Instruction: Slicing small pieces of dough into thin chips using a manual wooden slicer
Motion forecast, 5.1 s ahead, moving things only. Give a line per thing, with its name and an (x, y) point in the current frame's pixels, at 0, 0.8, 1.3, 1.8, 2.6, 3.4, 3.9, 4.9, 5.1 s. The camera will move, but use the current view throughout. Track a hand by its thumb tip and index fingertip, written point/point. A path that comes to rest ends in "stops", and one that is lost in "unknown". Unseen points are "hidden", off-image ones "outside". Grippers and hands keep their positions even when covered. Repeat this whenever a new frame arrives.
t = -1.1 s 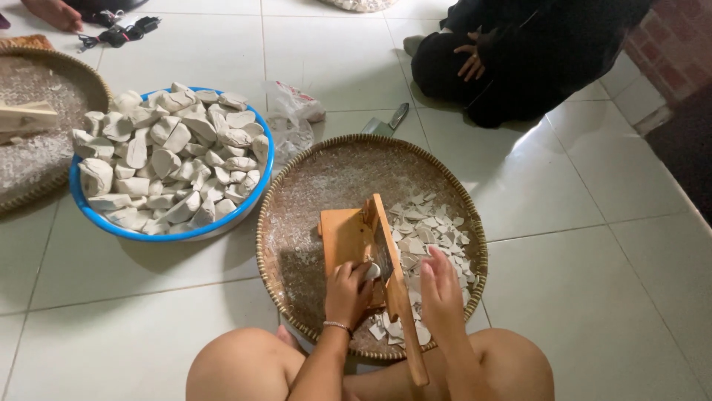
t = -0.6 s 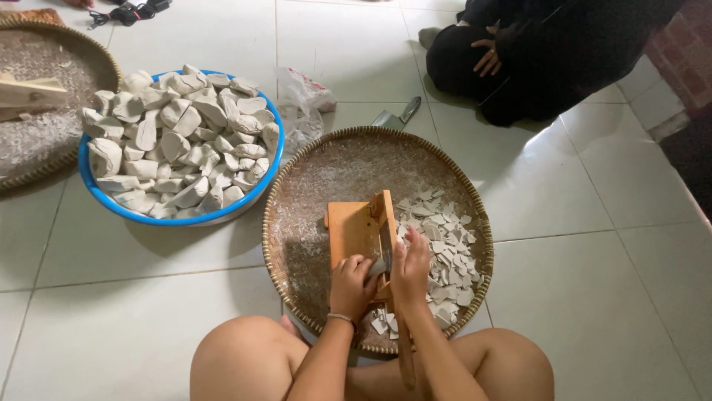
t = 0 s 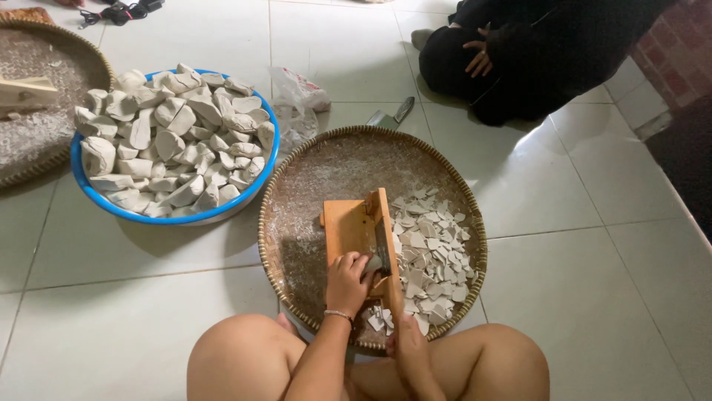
right hand: (405, 316)/(393, 326) (405, 279)/(399, 295) (397, 289)/(393, 304) (415, 292)/(412, 297) (402, 310)/(400, 316) (406, 302)/(403, 314) (402, 309)/(400, 318) stops

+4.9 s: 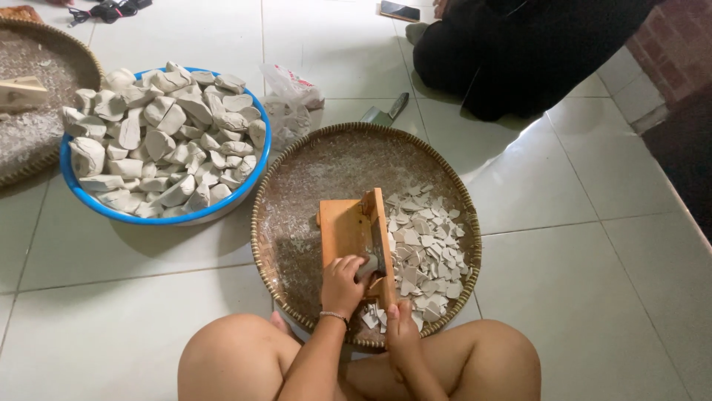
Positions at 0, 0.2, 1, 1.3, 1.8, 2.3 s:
right hand: (393, 307)/(393, 314) (394, 307)/(393, 314) (397, 301)/(397, 313) (402, 294)/(396, 305) (397, 302)/(393, 312) (396, 306)/(397, 314)

